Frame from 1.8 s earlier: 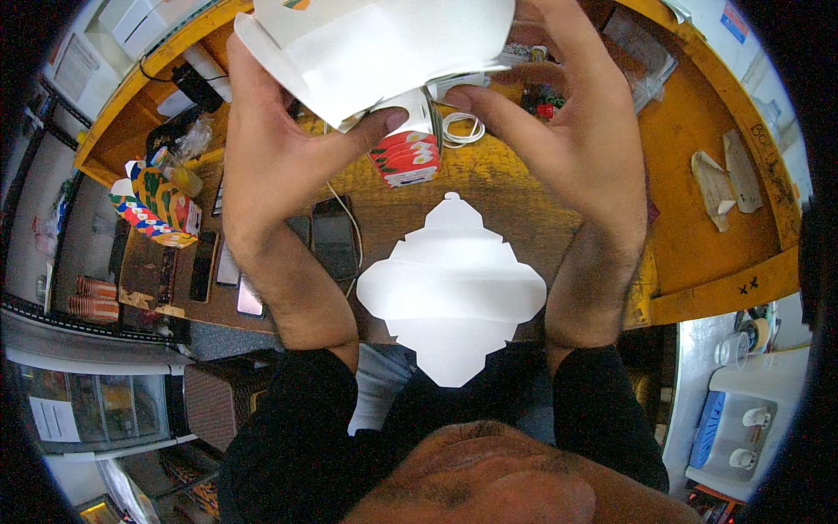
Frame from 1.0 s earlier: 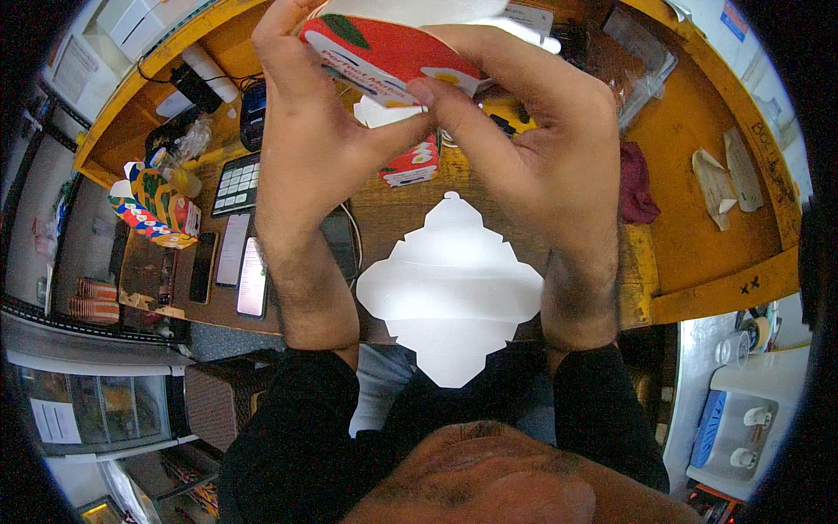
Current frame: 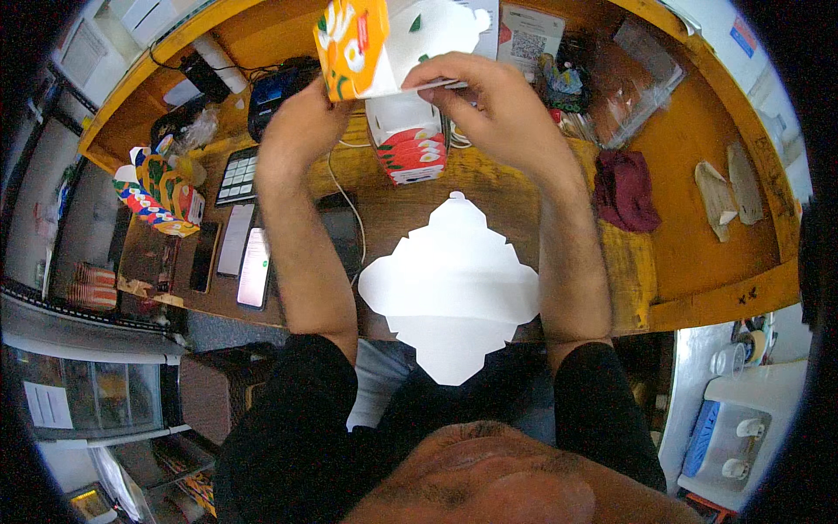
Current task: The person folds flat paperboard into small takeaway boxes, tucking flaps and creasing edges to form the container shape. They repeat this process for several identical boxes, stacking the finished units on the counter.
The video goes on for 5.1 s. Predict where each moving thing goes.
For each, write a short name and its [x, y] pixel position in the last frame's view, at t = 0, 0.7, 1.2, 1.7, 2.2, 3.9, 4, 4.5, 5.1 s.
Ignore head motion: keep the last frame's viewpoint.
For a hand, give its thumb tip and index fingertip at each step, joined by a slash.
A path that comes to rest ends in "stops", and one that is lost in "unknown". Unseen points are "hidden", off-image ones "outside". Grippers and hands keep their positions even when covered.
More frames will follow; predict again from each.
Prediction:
printed paperboard takeaway box: [393, 50] [410, 104] [414, 106] [413, 102] [399, 96] stops
printed paperboard takeaway box: [452, 288] [452, 288] [452, 288] [452, 288] [452, 288] [448, 283] [453, 266] [444, 14] [476, 61]
left hand: [358, 104]/[341, 80] [380, 120]/[380, 106] [386, 96]/[374, 86] [378, 101]/[376, 86] [348, 27]/outside [369, 68]/[356, 9] [394, 72]/[384, 20] [505, 231]/[499, 60] [433, 183]/[440, 32]
right hand: [430, 91]/[417, 77] [436, 128]/[437, 122] [441, 86]/[426, 67] [446, 95]/[431, 64] [523, 111]/[520, 65] [540, 288]/[557, 267] [566, 274]/[576, 251] [687, 312]/[586, 48] [447, 136]/[484, 7]

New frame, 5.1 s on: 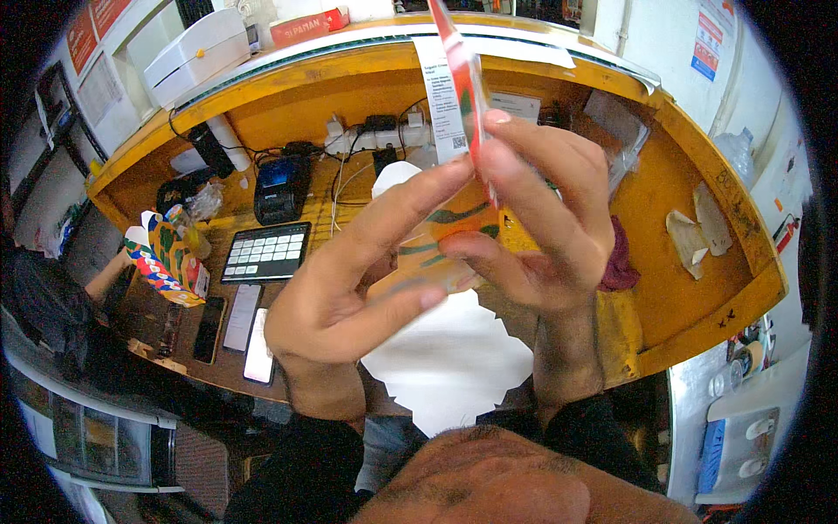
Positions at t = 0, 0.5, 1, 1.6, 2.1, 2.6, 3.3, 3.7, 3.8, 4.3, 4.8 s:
printed paperboard takeaway box: [465, 183] [447, 196] [436, 267] [419, 271] [402, 265] [418, 247] [424, 227] [426, 156] [419, 152] [445, 158] [458, 157]
left hand: [436, 282]/[439, 165] [438, 251]/[443, 180] [430, 219]/[384, 158] [427, 231]/[391, 145] [414, 227]/[366, 124] [446, 237]/[387, 99] [357, 295]/[391, 133] [396, 167]/[412, 122] [367, 150]/[391, 112] [443, 232]/[411, 121] [443, 233]/[429, 187]
right hand: [444, 244]/[471, 146] [459, 224]/[459, 138] [460, 203]/[444, 176] [467, 220]/[458, 203] [452, 232]/[442, 207] [458, 214]/[448, 162] [479, 192]/[491, 144] [479, 187]/[490, 141] [450, 219]/[452, 169] [452, 215]/[448, 170] [465, 225]/[457, 182]

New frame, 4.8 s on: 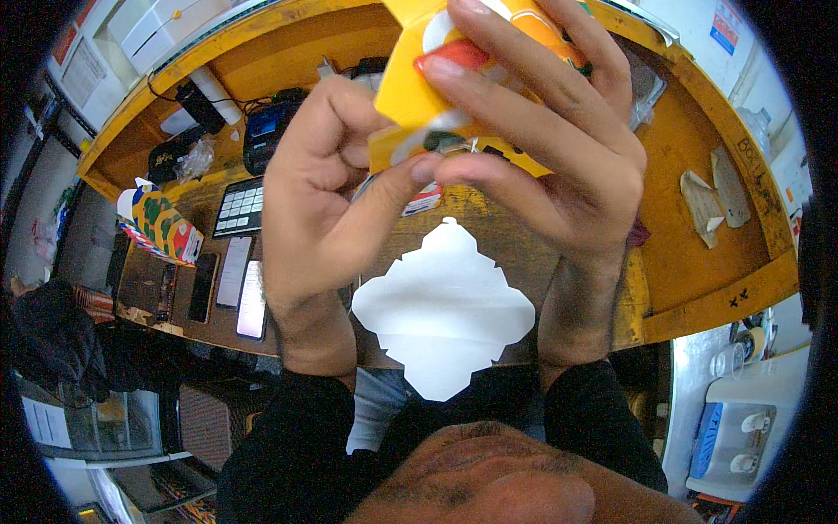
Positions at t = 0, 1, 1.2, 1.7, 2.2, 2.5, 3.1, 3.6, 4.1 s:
printed paperboard takeaway box: [445, 81] [380, 74] [391, 79] [385, 87] [372, 75] [369, 82] [374, 75] [387, 74] [373, 74]
left hand: [425, 169]/[404, 112] [387, 92]/[276, 16] [407, 83]/[287, 17] [375, 86]/[279, 32] [382, 89]/[256, 42] [352, 78]/[262, 42] [372, 93]/[275, 29] [407, 94]/[277, 20] [430, 131]/[331, 29]
right hand: [452, 159]/[439, 106] [437, 138]/[453, 113] [455, 128]/[472, 112] [444, 146]/[465, 133] [447, 136]/[451, 110] [417, 179]/[428, 145] [425, 135]/[445, 112] [434, 115]/[471, 87] [431, 78]/[514, 24]

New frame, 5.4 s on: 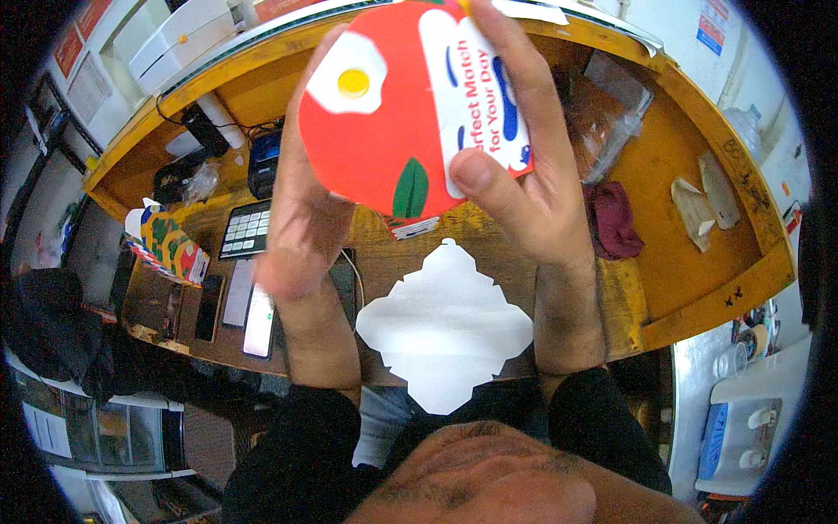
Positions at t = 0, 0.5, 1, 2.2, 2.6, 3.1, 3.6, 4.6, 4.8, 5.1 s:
printed paperboard takeaway box: [412, 111] [426, 137] [414, 133] [387, 92] [392, 81] [396, 120] [395, 113] [387, 112] [401, 120] [374, 123]
left hand: [304, 296]/[347, 69] [412, 213]/[413, 104] [401, 186]/[417, 127] [399, 168]/[399, 136] [446, 171]/[378, 76] [362, 148]/[370, 124] [383, 136]/[400, 97] [384, 170]/[387, 110] [383, 229]/[400, 113] [378, 160]/[373, 95]
right hand: [405, 179]/[439, 41] [418, 184]/[440, 28] [434, 183]/[421, 60] [446, 173]/[439, 147] [469, 123]/[468, 105] [468, 141]/[471, 125] [464, 139]/[475, 124] [472, 141]/[491, 129] [479, 124]/[499, 112] [455, 121]/[482, 118]

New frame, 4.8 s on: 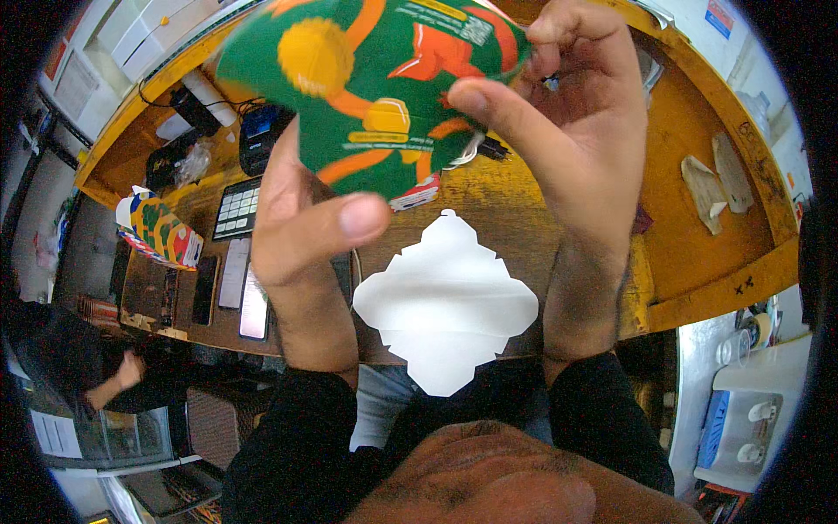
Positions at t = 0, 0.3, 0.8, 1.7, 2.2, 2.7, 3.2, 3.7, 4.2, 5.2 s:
printed paperboard takeaway box: [380, 81] [352, 88] [352, 95] [417, 115] [432, 103] [425, 135] [404, 136] [407, 151] [400, 150] [389, 148]
left hand: [359, 209]/[381, 75] [357, 128]/[352, 59] [400, 103]/[384, 63] [389, 127]/[407, 71] [408, 111]/[385, 46] [420, 119]/[398, 51] [374, 95]/[336, 37] [412, 125]/[411, 97] [406, 119]/[406, 98] [401, 126]/[378, 84]
right hand: [472, 83]/[496, 69] [445, 82]/[477, 78] [452, 90]/[480, 98] [432, 97]/[439, 44] [437, 110]/[439, 37] [440, 104]/[429, 79] [475, 82]/[477, 47] [476, 94]/[461, 67] [490, 104]/[451, 90] [466, 95]/[440, 40]

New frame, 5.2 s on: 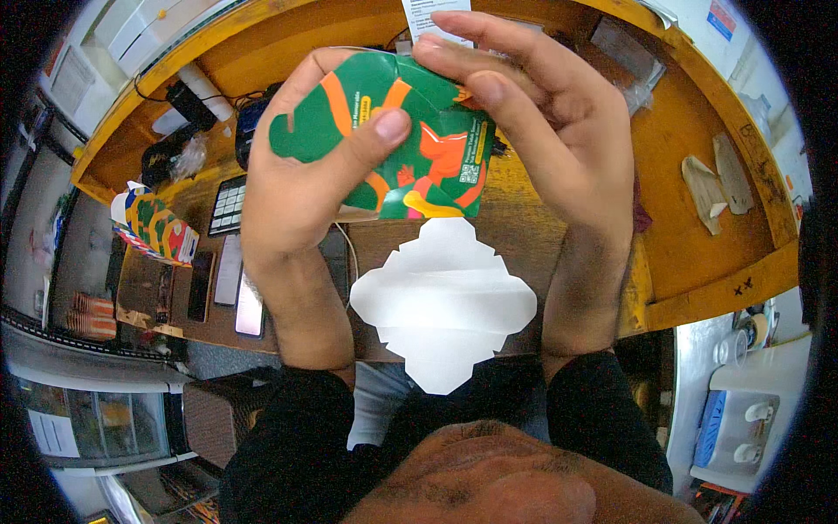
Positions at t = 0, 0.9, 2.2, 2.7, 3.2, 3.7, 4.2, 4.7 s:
printed paperboard takeaway box: [393, 134] [453, 156] [321, 59] [392, 68] [398, 99] [398, 107] [402, 109] [395, 117]
stack of nested printed takeaway boxes: hidden hidden [404, 165] [404, 165] [404, 165] [399, 177] [407, 182] [391, 186]
left hand: [406, 111]/[382, 69] [478, 257]/[496, 223] [374, 71]/[261, 6] [368, 124]/[358, 103] [357, 125]/[352, 107] [359, 117]/[354, 88] [379, 155]/[372, 119] [362, 134]/[353, 96]
right hand: [473, 81]/[446, 27] [481, 232]/[444, 78] [395, 140]/[390, 83] [424, 101]/[434, 86] [433, 127]/[442, 118] [427, 166]/[438, 128] [406, 103]/[428, 52] [392, 148]/[404, 142]

